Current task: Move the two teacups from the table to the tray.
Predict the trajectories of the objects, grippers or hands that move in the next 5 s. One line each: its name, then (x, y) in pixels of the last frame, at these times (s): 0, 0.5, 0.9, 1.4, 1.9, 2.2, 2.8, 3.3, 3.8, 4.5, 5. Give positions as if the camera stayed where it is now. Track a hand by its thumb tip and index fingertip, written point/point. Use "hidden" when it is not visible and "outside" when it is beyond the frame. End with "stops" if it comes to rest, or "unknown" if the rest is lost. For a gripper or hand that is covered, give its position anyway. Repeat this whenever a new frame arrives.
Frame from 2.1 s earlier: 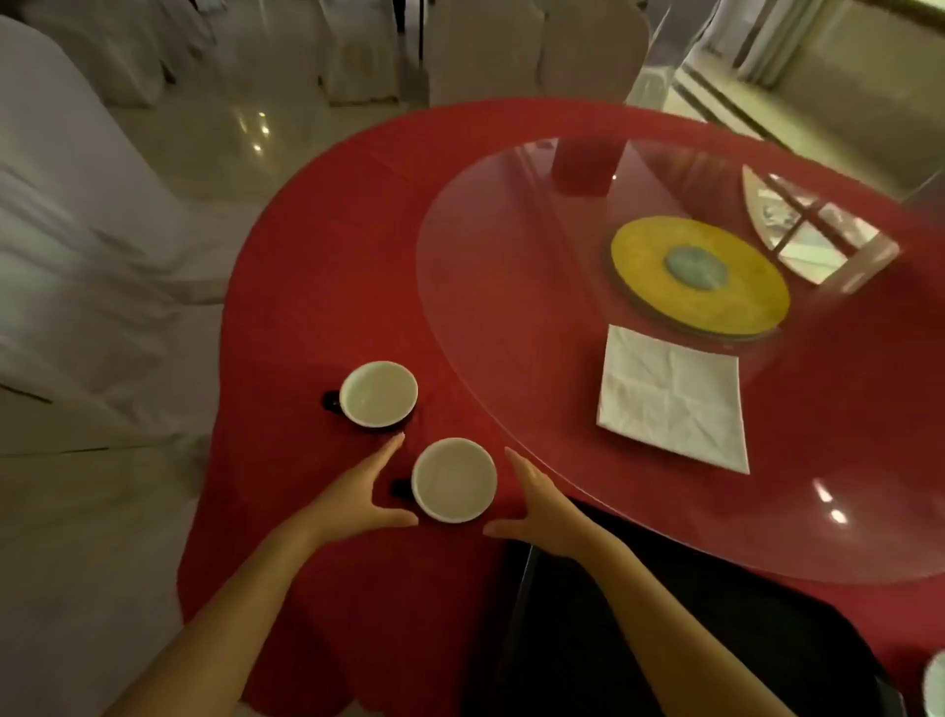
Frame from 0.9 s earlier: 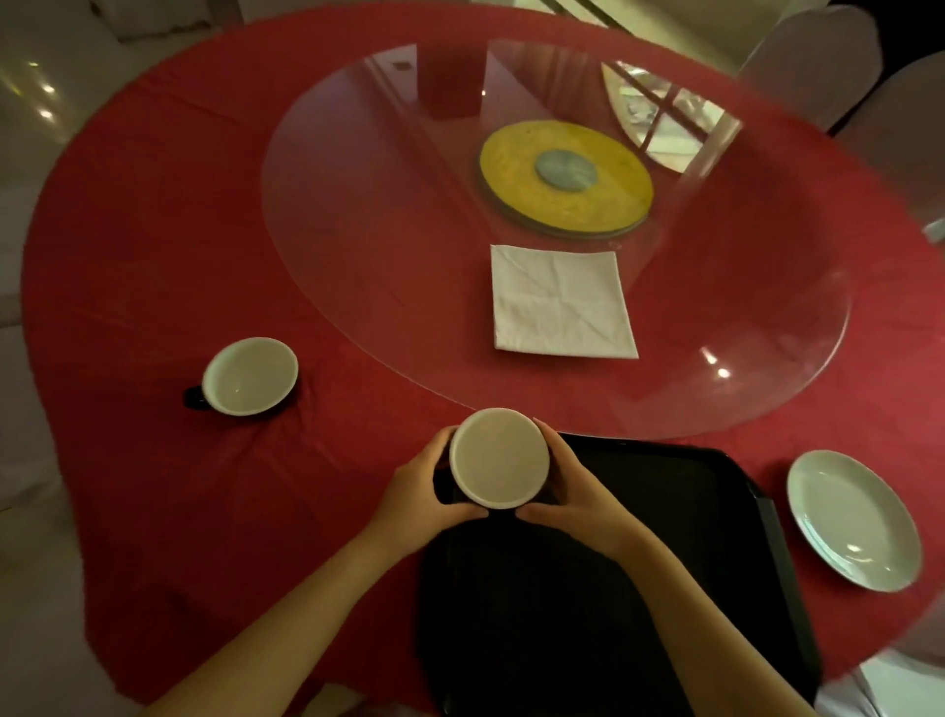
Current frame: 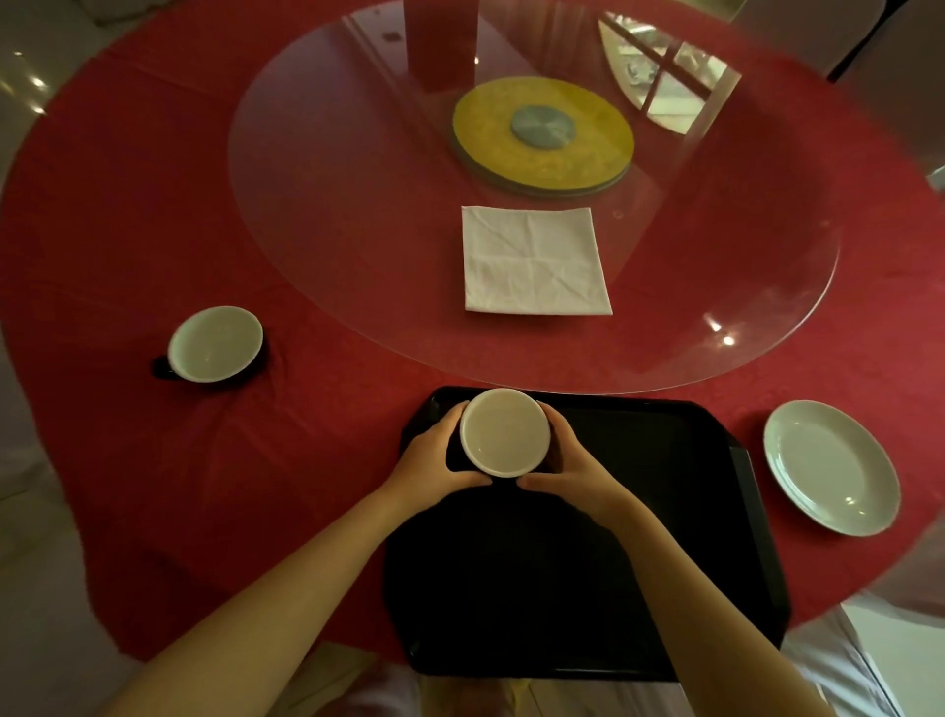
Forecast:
black teacup with white interior: (216, 346) (216, 346) (216, 346) (216, 346) (220, 347) (231, 356) (353, 396) (481, 528) (511, 573) (501, 570) (501, 570)
left hand: (499, 477)/(481, 399) (399, 382)/(393, 360) (282, 321)/(272, 293) (169, 384)/(121, 316) (207, 387)/(192, 320) (219, 396)/(201, 329) (349, 454)/(316, 367) (484, 601)/(442, 491) (519, 648)/(483, 544) (496, 603)/(449, 512) (501, 457)/(492, 425)
right hand: (516, 487)/(528, 405) (503, 400)/(519, 347) (380, 367)/(395, 301) (275, 367)/(290, 294) (249, 391)/(256, 319) (254, 395)/(259, 330) (374, 453)/(379, 358) (509, 594)/(507, 476) (534, 641)/(535, 527) (538, 618)/(542, 510) (620, 504)/(625, 453)

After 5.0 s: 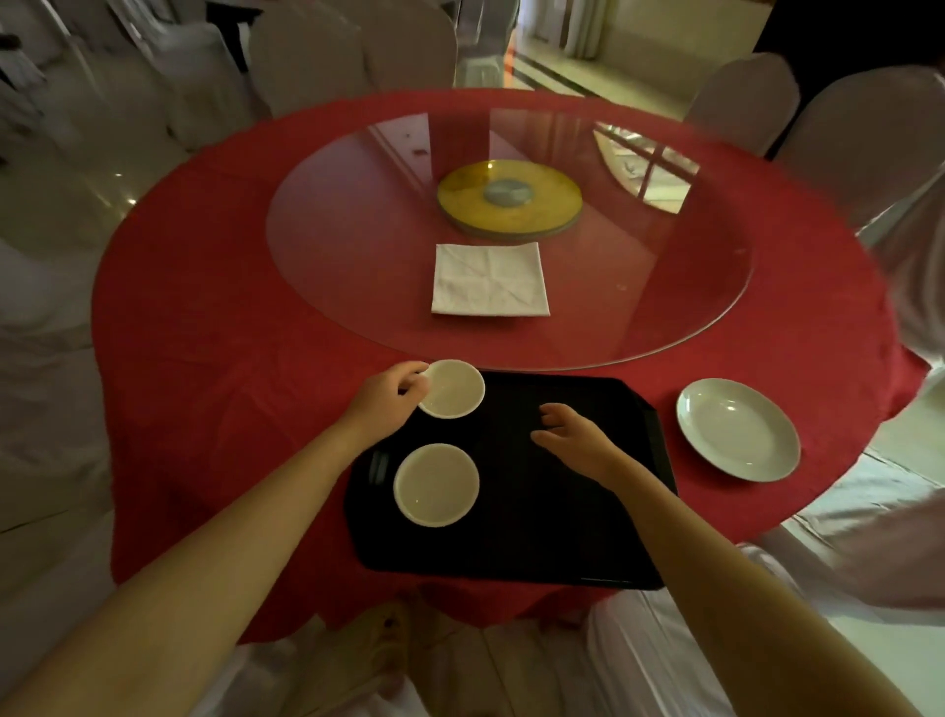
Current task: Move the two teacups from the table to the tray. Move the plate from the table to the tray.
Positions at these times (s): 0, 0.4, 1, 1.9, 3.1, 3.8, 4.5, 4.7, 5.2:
round white plate: (737, 429) (737, 429) (737, 429) (734, 428) (572, 435) stops
left hand: (428, 379)/(427, 365) (510, 366)/(509, 354) (660, 393)/(660, 371) (696, 393)/(700, 387) (520, 446)/(514, 416) (515, 446)/(511, 418) (519, 441)/(501, 405) (522, 407)/(512, 376) (484, 320)/(486, 307)
right hand: (531, 432)/(542, 402) (582, 397)/(591, 376) (726, 440)/(757, 425) (755, 464)/(801, 434) (618, 437)/(605, 395) (609, 437)/(600, 397) (613, 433)/(604, 395) (600, 411)/(602, 377) (573, 342)/(565, 330)

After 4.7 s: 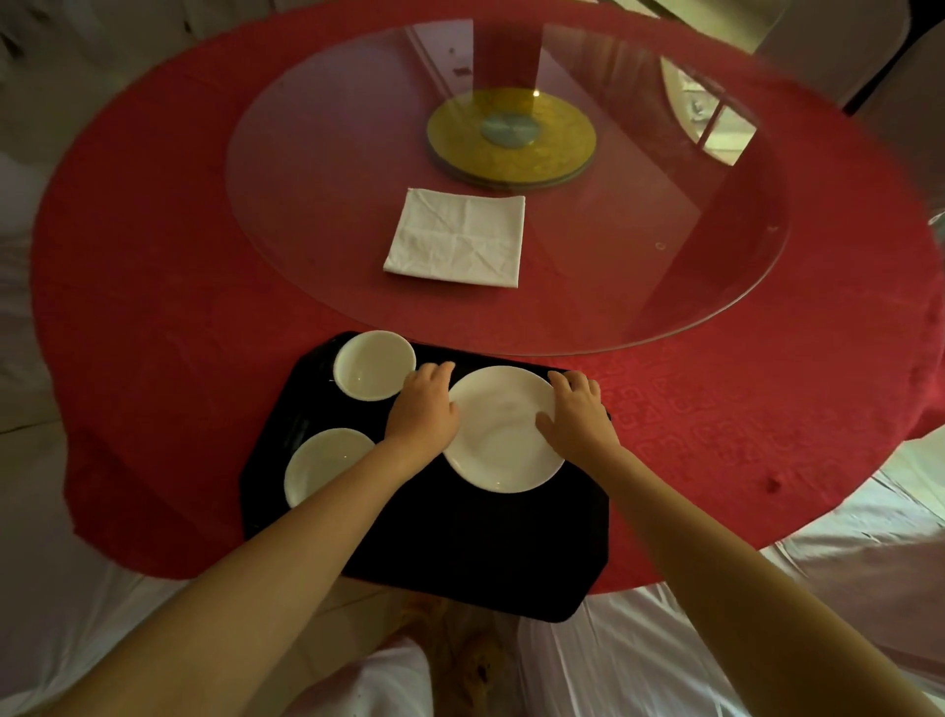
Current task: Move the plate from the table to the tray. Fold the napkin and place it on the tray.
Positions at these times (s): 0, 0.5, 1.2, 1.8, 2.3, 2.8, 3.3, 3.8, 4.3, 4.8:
white cloth napkin: (459, 238) (459, 238) (457, 236) (449, 256) (450, 277) (457, 282) (429, 260) (422, 274) stops
left hand: (450, 397)/(447, 359) (416, 292)/(425, 276) (387, 263)/(402, 263) (378, 284)/(386, 288) (405, 283)/(409, 290) (447, 291)/(464, 271) (427, 201)/(435, 229) (400, 240)/(404, 240) (400, 234)/(398, 243) (393, 239)/(395, 229)
right hand: (542, 411)/(554, 370) (521, 328)/(519, 312) (506, 283)/(500, 278) (508, 320)/(505, 313) (516, 307)/(508, 301) (518, 300)/(512, 293) (412, 284)/(409, 280) (399, 307)/(393, 305) (398, 313)/(392, 312) (390, 315)/(384, 314)

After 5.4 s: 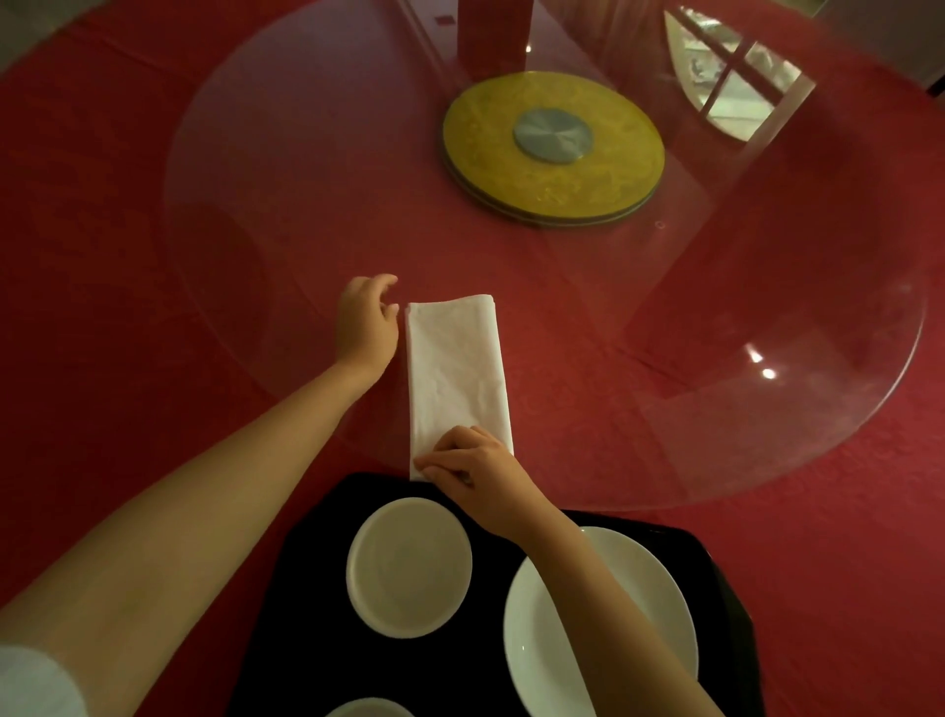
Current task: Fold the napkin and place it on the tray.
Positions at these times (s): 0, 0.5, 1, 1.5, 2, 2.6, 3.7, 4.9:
white cloth napkin: (458, 381) (457, 385) (453, 389) (454, 392) (454, 389) (456, 390) (456, 391) (510, 395)
left hand: (388, 301)/(392, 276) (438, 371)/(437, 328) (431, 372)/(431, 324) (486, 353)/(503, 319) (455, 319)/(455, 276) (442, 446)/(436, 372) (418, 385)/(394, 359) (473, 357)/(471, 341)
right hand: (425, 464)/(412, 459) (452, 427)/(436, 414) (452, 414)/(492, 357) (457, 420)/(495, 364) (473, 469)/(495, 410) (481, 504)/(503, 436) (493, 390)/(504, 402) (564, 365)/(553, 352)

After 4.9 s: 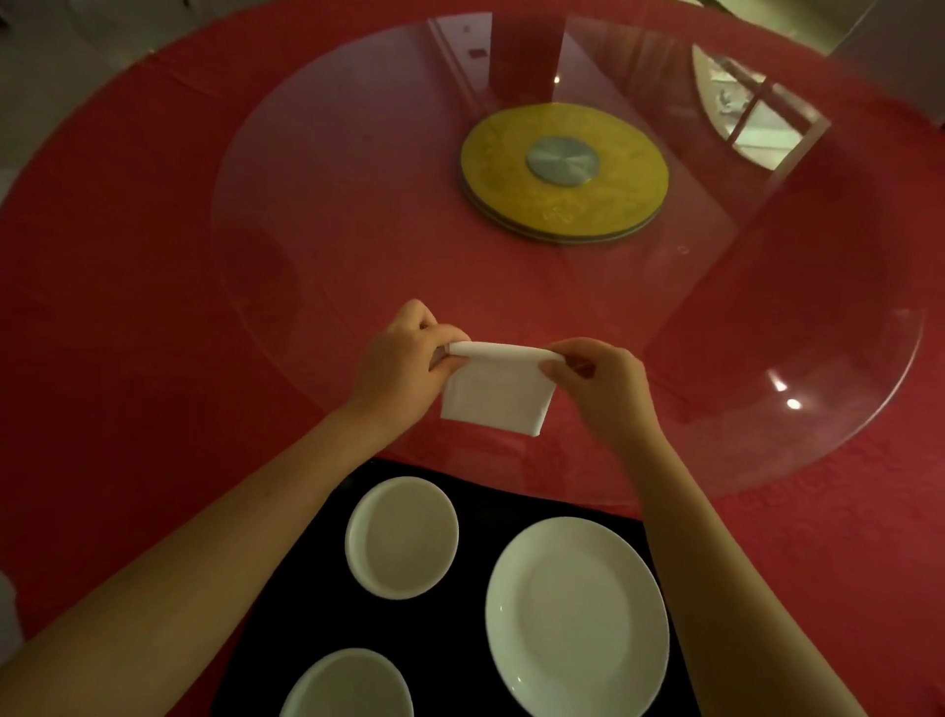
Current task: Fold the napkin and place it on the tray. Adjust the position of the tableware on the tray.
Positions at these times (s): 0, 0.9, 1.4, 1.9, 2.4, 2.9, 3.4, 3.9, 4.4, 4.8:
white cloth napkin: (498, 386) (512, 395) (517, 403) (545, 443) (610, 563) outside outside outside outside outside
left hand: (466, 351)/(466, 337) (467, 372)/(448, 326) (483, 360)/(499, 337) (501, 392)/(509, 366) (565, 444)/(552, 446) outside outside/(480, 699) outside/(473, 705) outside/(507, 691) (512, 703)/(501, 618)
right hand: (549, 362)/(540, 351) (562, 384)/(562, 353) (561, 385)/(539, 386) (616, 392)/(569, 414) (668, 455)/(652, 507) outside outside outside outside (664, 701)/outside

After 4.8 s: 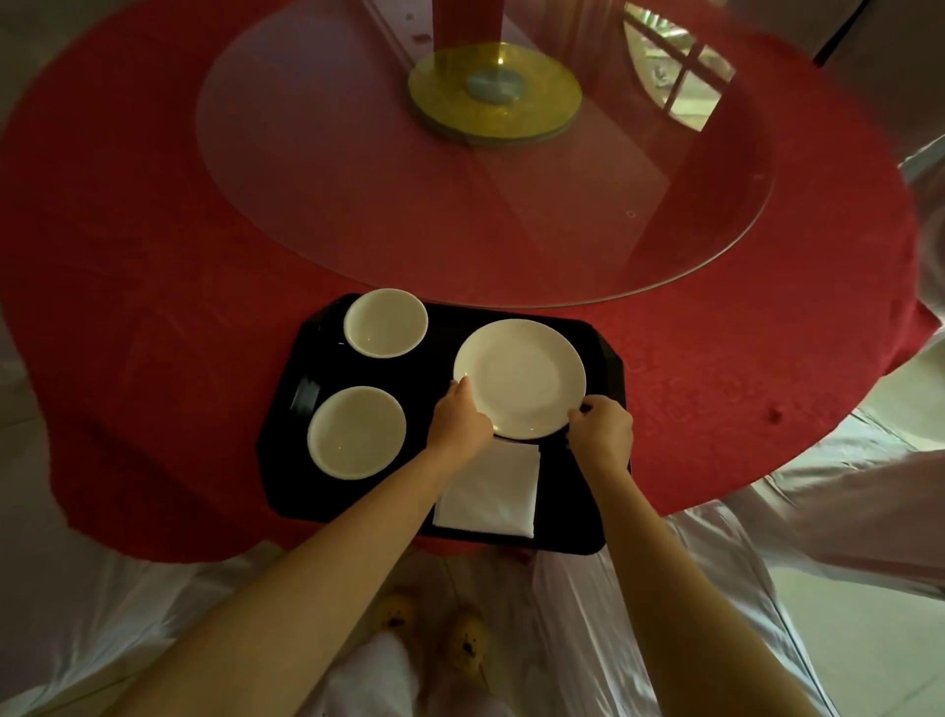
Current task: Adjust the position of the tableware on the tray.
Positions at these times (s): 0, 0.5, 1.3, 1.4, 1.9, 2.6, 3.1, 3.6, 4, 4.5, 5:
left hand: (473, 415)/(464, 377) (477, 412)/(465, 371) (477, 504)/(465, 449) (477, 504)/(465, 449) (268, 440)/(271, 393) (304, 431)/(327, 396) (308, 409)/(330, 374) (323, 347)/(333, 321) (328, 340)/(339, 311) (314, 389)/(328, 369) (320, 413)/(333, 396)
right hand: (580, 412)/(574, 427) (577, 410)/(572, 409) (542, 469)/(551, 452) (544, 466)/(554, 449) (431, 410)/(429, 401) (415, 426)/(407, 421) (444, 412)/(439, 406) (426, 334)/(413, 332) (423, 341)/(418, 332) (427, 373)/(430, 369) (399, 413)/(392, 420)

